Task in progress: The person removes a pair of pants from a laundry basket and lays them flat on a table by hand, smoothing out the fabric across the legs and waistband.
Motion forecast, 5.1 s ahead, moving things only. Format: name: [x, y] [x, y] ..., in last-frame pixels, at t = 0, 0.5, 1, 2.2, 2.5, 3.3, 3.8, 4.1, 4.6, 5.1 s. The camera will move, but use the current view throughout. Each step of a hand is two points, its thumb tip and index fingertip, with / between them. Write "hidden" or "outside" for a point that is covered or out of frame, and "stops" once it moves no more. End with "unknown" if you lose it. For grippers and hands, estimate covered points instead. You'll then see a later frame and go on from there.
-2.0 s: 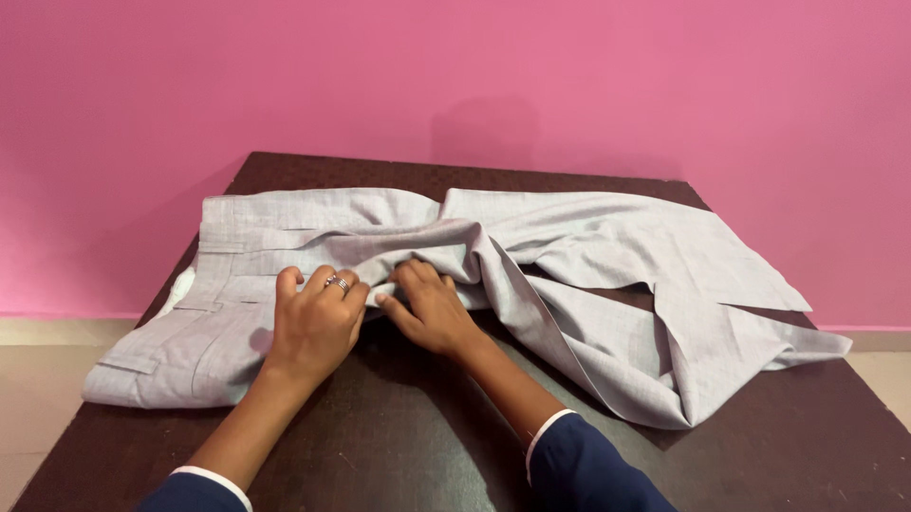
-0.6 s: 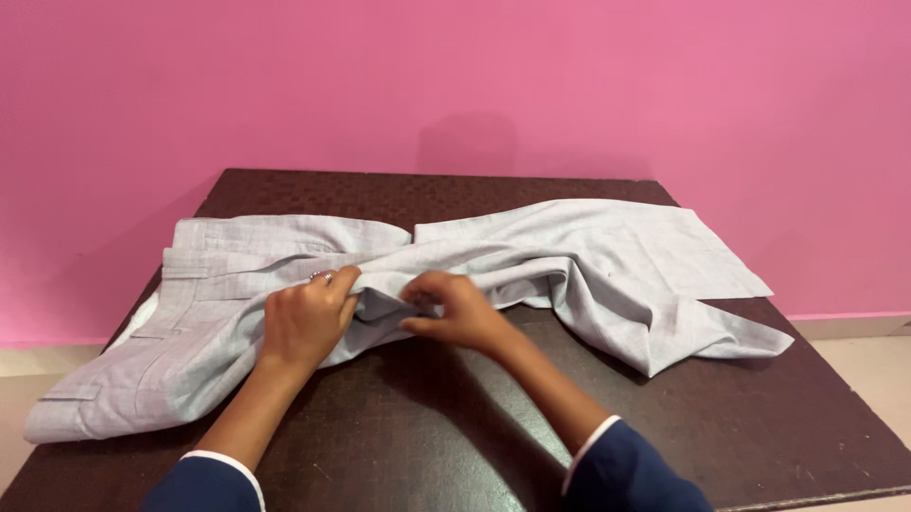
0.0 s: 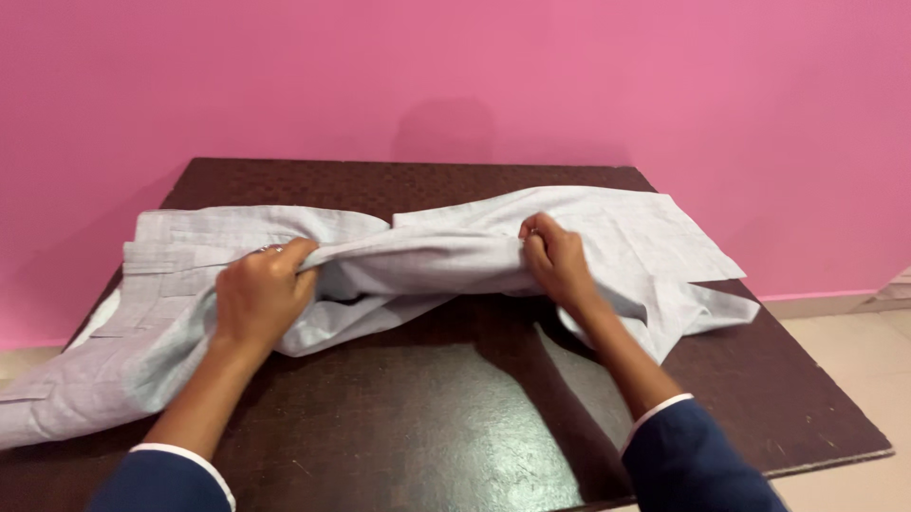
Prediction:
light gray trousers: [399, 263] [396, 267] [394, 260] [399, 292] [404, 279] [402, 262] [405, 262] stops
left hand: [315, 267]/[315, 250] [310, 257]/[313, 245] [284, 229]/[284, 221] [347, 283]/[313, 265] [342, 276]/[309, 254] [382, 300]/[378, 279] [398, 321]/[382, 294] [407, 323]/[391, 298] [399, 321]/[385, 304] [401, 328]/[384, 302]
right hand: [530, 234]/[524, 236] [618, 221]/[609, 210] [730, 196]/[730, 189] [526, 275]/[540, 252] [516, 264]/[531, 240] [531, 240]/[530, 239] [676, 298]/[735, 303] [702, 295]/[707, 307] [747, 264]/[765, 244] [770, 319]/[821, 309]

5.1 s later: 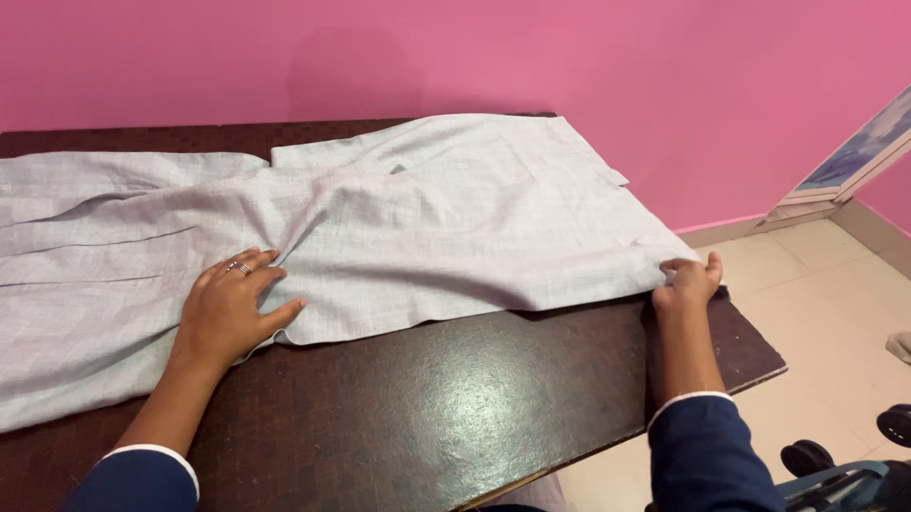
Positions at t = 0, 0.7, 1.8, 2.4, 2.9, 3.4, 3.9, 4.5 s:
light gray trousers: [313, 235] [310, 236] [341, 260] [338, 251] [333, 252] [325, 260] [336, 272] [332, 272]
left hand: [303, 306]/[282, 277] [310, 330]/[300, 273] [204, 263]/[191, 278] [202, 184]/[196, 195] [183, 189]/[175, 178] [118, 244]/[115, 238] [115, 263]/[109, 264] [4, 266]/[11, 266]
right hand: [671, 267]/[712, 255] [516, 225]/[554, 192] [367, 191]/[363, 182] [373, 213]/[375, 192] [382, 219]/[381, 213] [392, 219]/[386, 227] [371, 223]/[371, 224] [360, 256]/[361, 236]

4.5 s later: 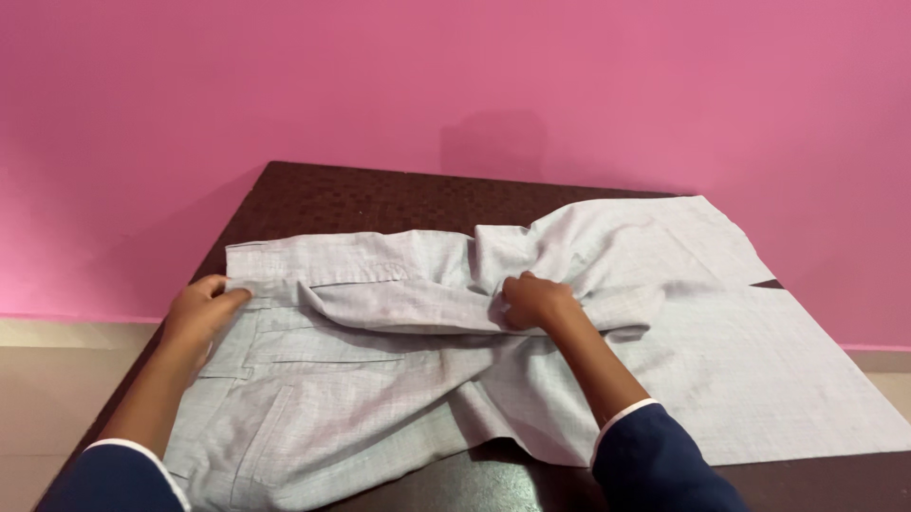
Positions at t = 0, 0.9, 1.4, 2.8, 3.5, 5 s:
light gray trousers: [484, 327] [485, 323] [502, 325] [507, 326] [487, 334] [467, 325]
left hand: [249, 291]/[251, 291] [302, 337]/[277, 275] [292, 346]/[293, 335] [337, 290]/[326, 272] [302, 211]/[280, 186] [149, 211]/[137, 186]
right hand: [510, 315]/[510, 294] [348, 221]/[357, 213] [410, 227]/[398, 214] [384, 208]/[376, 195] [369, 213]/[377, 203] [565, 245]/[582, 239]

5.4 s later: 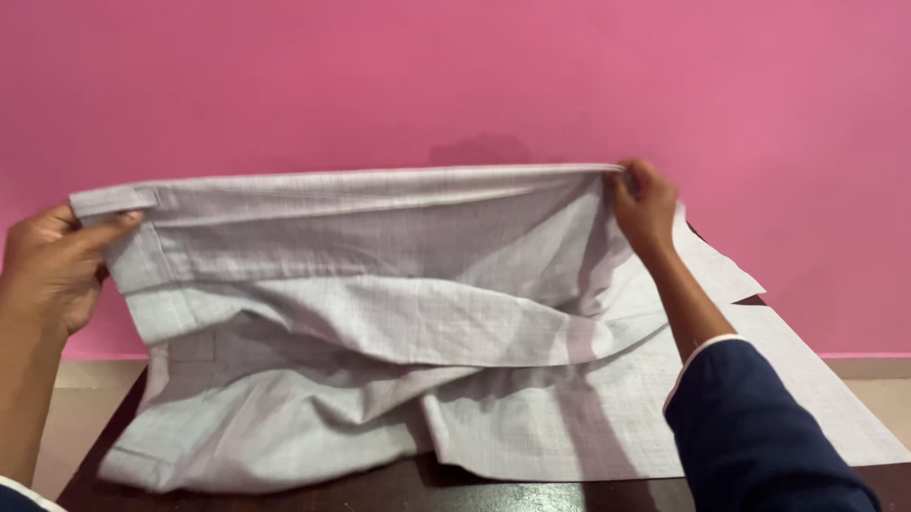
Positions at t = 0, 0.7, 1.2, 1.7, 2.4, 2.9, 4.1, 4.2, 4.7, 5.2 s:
light gray trousers: [441, 334] [456, 313] [455, 327] [453, 350] [458, 372] [457, 362] [459, 348] [458, 340] [461, 336] [460, 354]
left hand: [132, 214]/[125, 201] [139, 198]/[137, 211] [180, 227]/[184, 224] [277, 211]/[286, 206] [368, 308]/[382, 304] [317, 336]/[308, 338] [268, 357]/[251, 368] [264, 346]/[242, 360] [241, 303]/[223, 299] [356, 245]/[355, 220]
right hand: [608, 173]/[612, 168] [637, 130]/[647, 134] [638, 152]/[646, 155] [508, 201]/[490, 182] [384, 263]/[387, 245] [416, 241]/[401, 242] [483, 204]/[480, 201] [482, 185]/[477, 175] [451, 167]/[471, 165] [346, 235]/[329, 215]

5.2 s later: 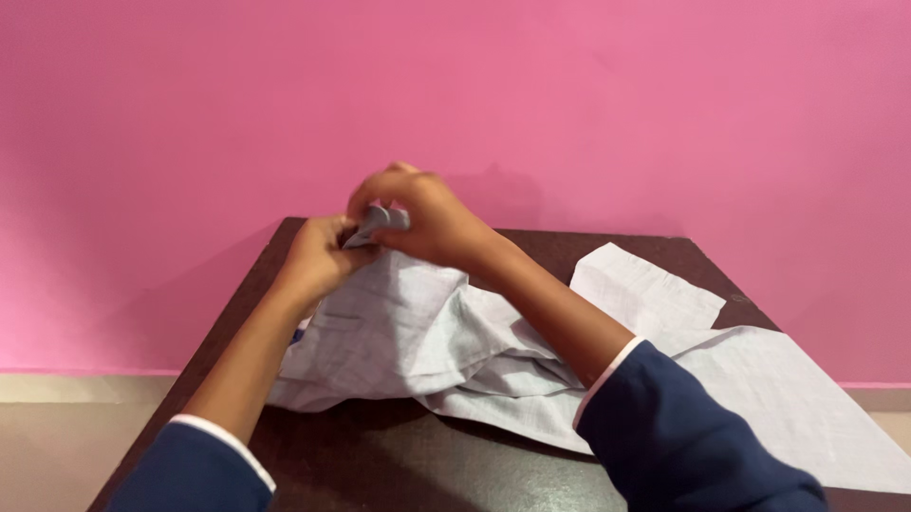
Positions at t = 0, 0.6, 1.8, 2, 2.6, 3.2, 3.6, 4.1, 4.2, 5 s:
light gray trousers: [477, 356] [475, 350] [476, 364] [474, 365] [458, 354] [462, 366] [460, 370] [461, 370] [463, 370] [468, 352]
left hand: [381, 254]/[380, 231] [323, 211]/[319, 200] [383, 260]/[389, 246] [352, 256]/[363, 244] [295, 234]/[298, 219] [285, 253]/[290, 242] [297, 268]/[298, 258] [286, 267]/[288, 255] [297, 265]/[299, 255] [263, 284]/[264, 273]
right hand: [375, 242]/[361, 224] [397, 253]/[402, 255] [426, 247]/[419, 255] [469, 308]/[450, 303] [507, 263]/[515, 259] [512, 295]/[521, 303] [492, 269]/[507, 271] [554, 233]/[552, 255] [502, 251]/[514, 280] [683, 306]/[705, 323]

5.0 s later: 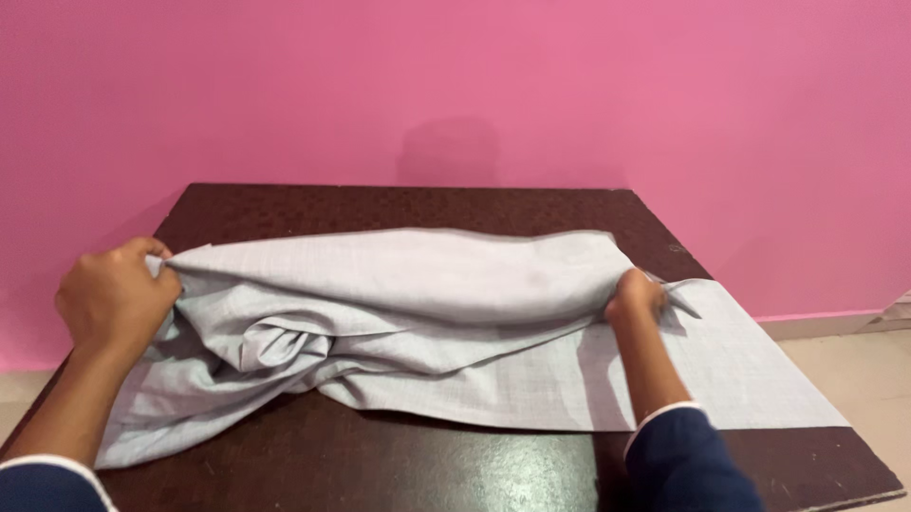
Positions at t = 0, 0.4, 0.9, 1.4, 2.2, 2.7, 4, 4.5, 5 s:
light gray trousers: [413, 334] [409, 336] [403, 342] [411, 341] [405, 349] [411, 345] [410, 323] [398, 322] [383, 319]
left hand: [163, 276]/[164, 263] [163, 277]/[164, 260] [170, 276]/[174, 261] [202, 280]/[196, 267] [220, 259]/[214, 249] [237, 266]/[228, 257] [212, 219]/[207, 213] [189, 215]/[186, 205] [237, 215]/[230, 209]
right hand: [633, 270]/[654, 286] [524, 274]/[528, 258] [496, 300]/[503, 297] [547, 237]/[546, 233] [540, 274]/[540, 264] [572, 267]/[575, 259] [762, 187]/[760, 191] [763, 195]/[770, 209] [577, 199]/[591, 180]

